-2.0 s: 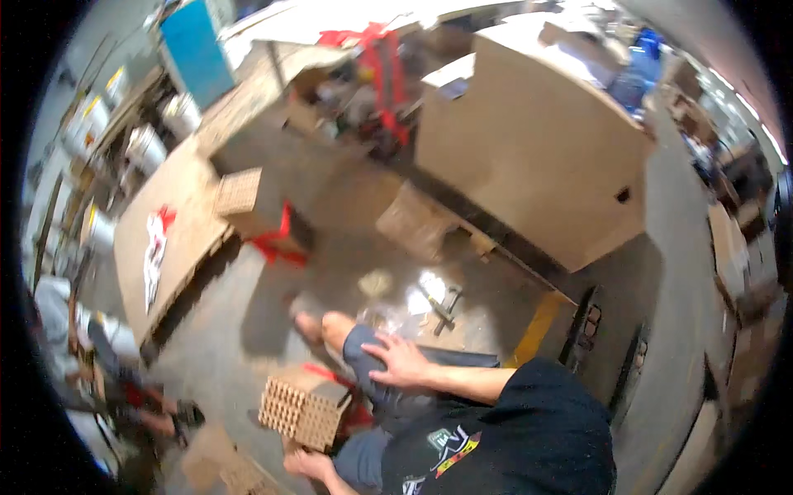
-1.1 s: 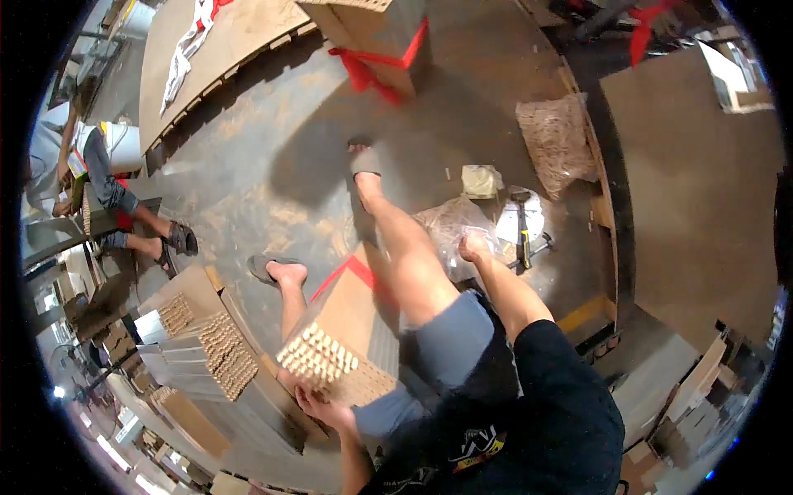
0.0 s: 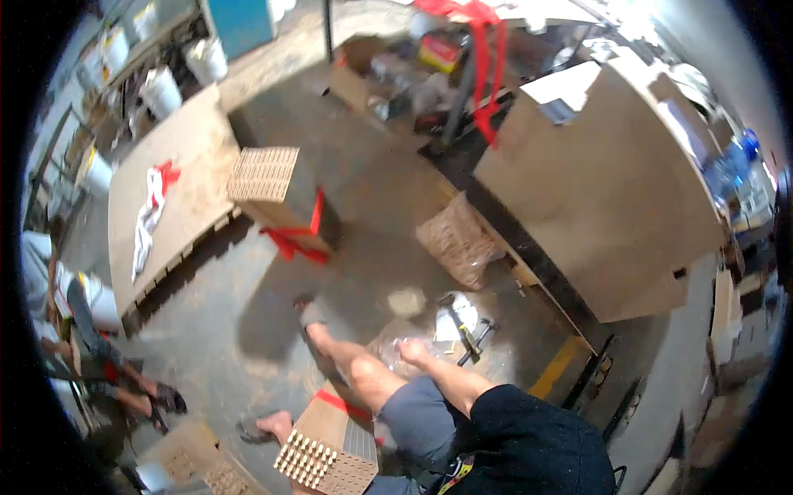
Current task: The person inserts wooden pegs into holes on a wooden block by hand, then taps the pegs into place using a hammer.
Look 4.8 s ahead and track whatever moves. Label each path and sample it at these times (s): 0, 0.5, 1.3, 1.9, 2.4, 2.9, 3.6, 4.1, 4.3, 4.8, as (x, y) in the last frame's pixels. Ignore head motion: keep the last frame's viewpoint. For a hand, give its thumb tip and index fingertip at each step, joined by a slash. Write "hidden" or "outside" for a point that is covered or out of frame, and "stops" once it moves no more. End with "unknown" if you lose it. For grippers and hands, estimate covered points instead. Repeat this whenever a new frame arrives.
handful of wooden pegs: (401, 346) (428, 372) (383, 482) (390, 484) (392, 479) (391, 485) (388, 482) (389, 478) stops
left hand: (332, 492)/outside (381, 463)/(374, 458) (395, 434)/(373, 430) (379, 463)/(384, 455) (359, 470)/(371, 472) (363, 480)/(377, 479) (361, 475)/(376, 466) stops
right hand: (394, 339)/(400, 346) (424, 363)/(418, 373) (383, 487)/(381, 481) (385, 490)/(362, 486) (377, 446)/(370, 440) (354, 444)/(349, 437) (352, 455)/(343, 444) (387, 479)/(380, 472) (381, 481)/(376, 474) (344, 446)/(341, 440)

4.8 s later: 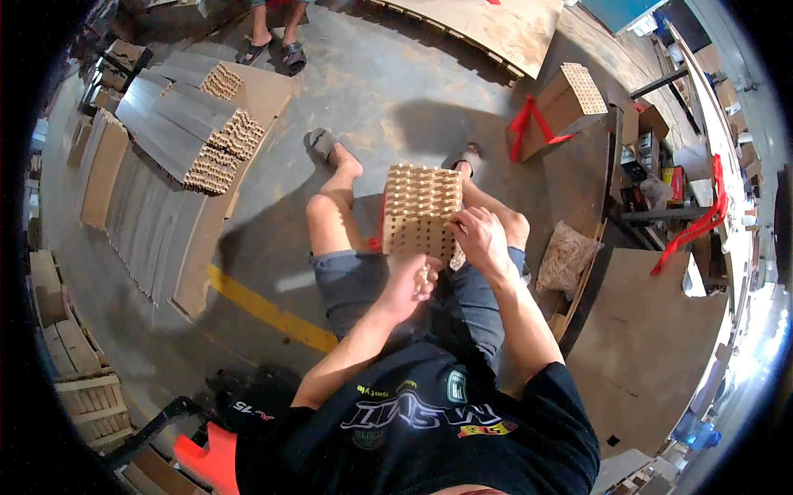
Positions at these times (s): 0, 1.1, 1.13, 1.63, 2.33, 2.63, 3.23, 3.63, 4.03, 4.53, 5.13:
handful of wooden pegs: (425, 277) (420, 270) (419, 269) (415, 266) (418, 271) (421, 286) (419, 272) (415, 274) (414, 269) (415, 271) (404, 267)
left hand: (423, 255)/(436, 261) (418, 251)/(431, 249) (418, 250)/(432, 250) (411, 241)/(427, 245) (409, 240)/(429, 244) (420, 254)/(438, 259) (421, 252)/(433, 256) (418, 250)/(432, 252) (413, 241)/(430, 246) (413, 247)/(431, 254) (395, 239)/(414, 244)
right hand: (454, 226)/(455, 222) (429, 260)/(425, 252) (429, 259)/(424, 251) (443, 224)/(445, 217) (428, 262)/(427, 249) (430, 290)/(425, 278) (438, 225)/(440, 218) (426, 224)/(428, 222) (422, 222)/(422, 219) (425, 268)/(422, 258) (418, 214)/(419, 210)

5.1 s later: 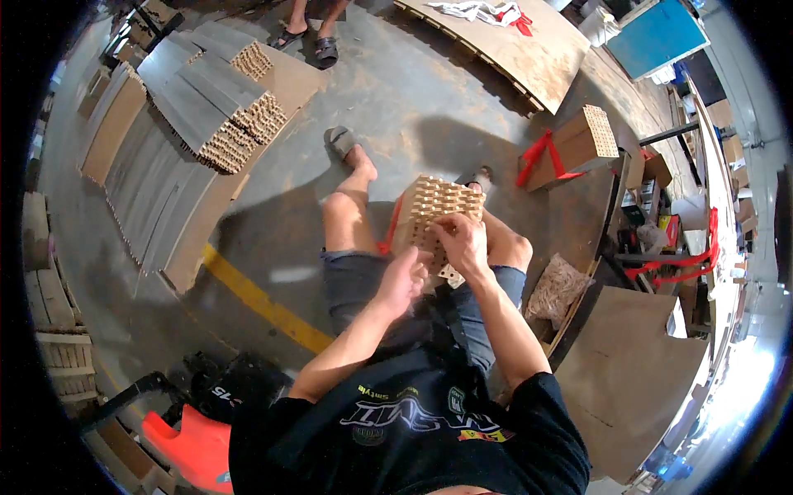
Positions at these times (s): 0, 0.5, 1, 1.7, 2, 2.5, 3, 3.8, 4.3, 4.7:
handful of wooden pegs: (416, 275) (415, 270) (414, 270) (406, 270) (406, 267) (412, 272) (426, 288) (428, 290) (426, 299) (435, 300)
left hand: (412, 246)/(429, 254) (410, 242)/(426, 248) (409, 243)/(429, 247) (405, 242)/(416, 244) (408, 240)/(416, 244) (410, 244)/(424, 249) (431, 263)/(445, 269) (431, 264)/(442, 274) (430, 265)/(444, 272) (440, 271)/(455, 275)
right hand: (439, 226)/(439, 222) (427, 234)/(427, 225) (423, 267)/(421, 261) (427, 230)/(426, 226) (420, 237)/(420, 230) (426, 268)/(423, 260) (437, 297)/(439, 286) (471, 253)/(471, 250) (440, 303)/(440, 291) (442, 304)/(441, 292)

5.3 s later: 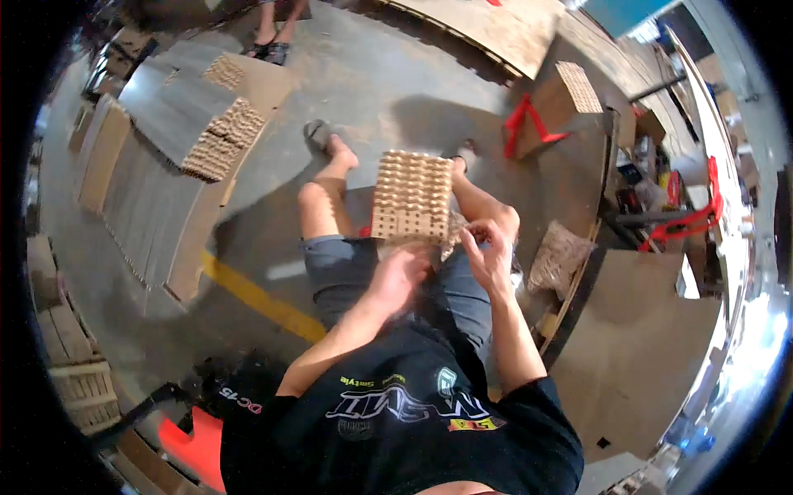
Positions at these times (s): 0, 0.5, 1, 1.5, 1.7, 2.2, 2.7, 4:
handful of wooden pegs: (415, 269) (417, 275) (422, 267) (412, 260) (414, 258) (401, 262) (403, 261) (397, 257)
left hand: (412, 248)/(422, 242) (420, 253)/(430, 252) (429, 248)/(440, 249) (413, 234)/(427, 237) (415, 234)/(430, 235) (403, 243)/(410, 233) (406, 240)/(415, 240) (398, 236)/(407, 231)
right hand: (464, 232)/(469, 229) (452, 220)/(449, 217) (443, 223)/(444, 221) (427, 243)/(430, 233) (424, 247)/(425, 243) (441, 232)/(442, 224) (441, 220)/(441, 215) (425, 218)/(423, 212)

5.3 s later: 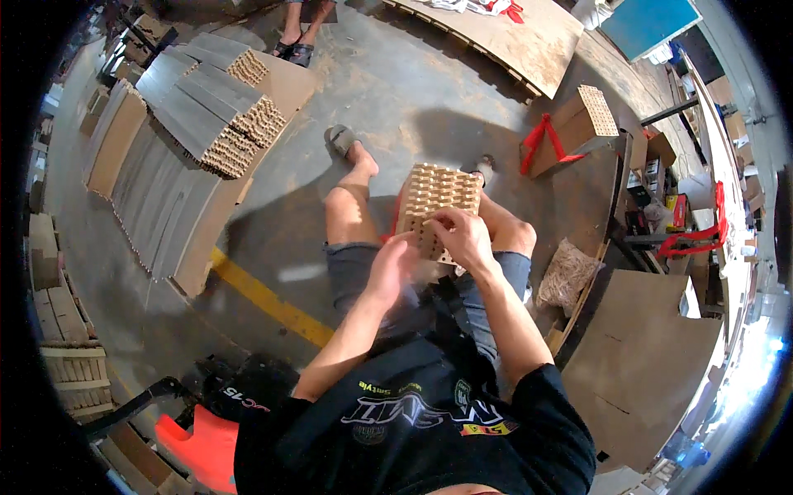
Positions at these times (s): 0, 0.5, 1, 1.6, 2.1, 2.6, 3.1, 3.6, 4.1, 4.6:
left hand: (400, 237)/(413, 232) (390, 232)/(405, 229) (379, 225)/(409, 222) (375, 228)/(401, 226) (366, 232)/(381, 233) (339, 221)/(340, 221) (331, 222)/(329, 226) (313, 241)/(312, 240) (338, 220)/(343, 223) (347, 225)/(349, 224)
right hand: (436, 221)/(437, 217) (425, 226)/(426, 223) (414, 244)/(412, 233) (417, 228)/(417, 222) (452, 244)/(453, 237) (511, 275)/(507, 273) (471, 188)/(464, 184) (466, 186)/(459, 183) (491, 256)/(482, 257) (516, 277)/(516, 277)

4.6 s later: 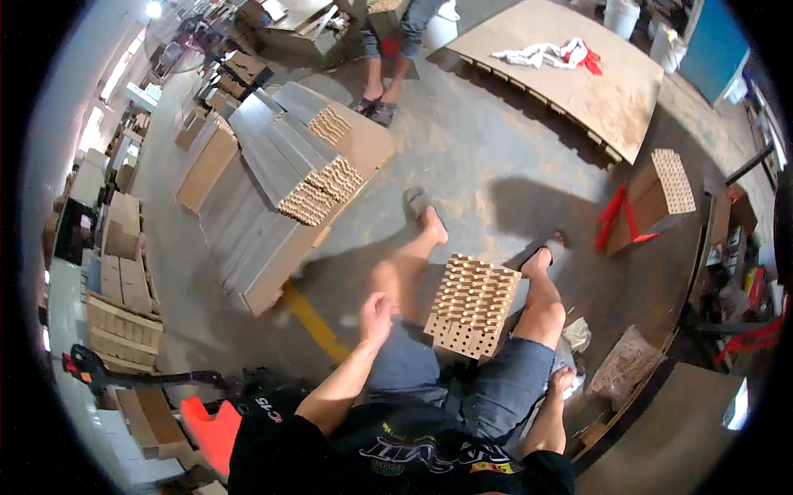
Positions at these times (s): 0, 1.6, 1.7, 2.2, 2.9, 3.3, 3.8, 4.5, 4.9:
handful of wooden pegs: (565, 380) (450, 350) (452, 348) (451, 355) (435, 347) (449, 347) (453, 349) (443, 343) (447, 350)
left hand: (388, 296)/(391, 296) (456, 329)/(467, 334) (457, 330)/(468, 333) (454, 333)/(470, 338) (432, 325)/(443, 329) (443, 325)/(457, 328) (451, 330)/(470, 330) (441, 322)/(460, 321) (449, 329)/(465, 332)
right hand: (565, 363)/(566, 362) (465, 342)/(472, 317) (454, 345)/(453, 322) (464, 352)/(467, 329) (504, 337)/(509, 331) (492, 339)/(494, 332) (474, 343)/(475, 332) (481, 339)/(482, 333) (453, 352)/(450, 337)

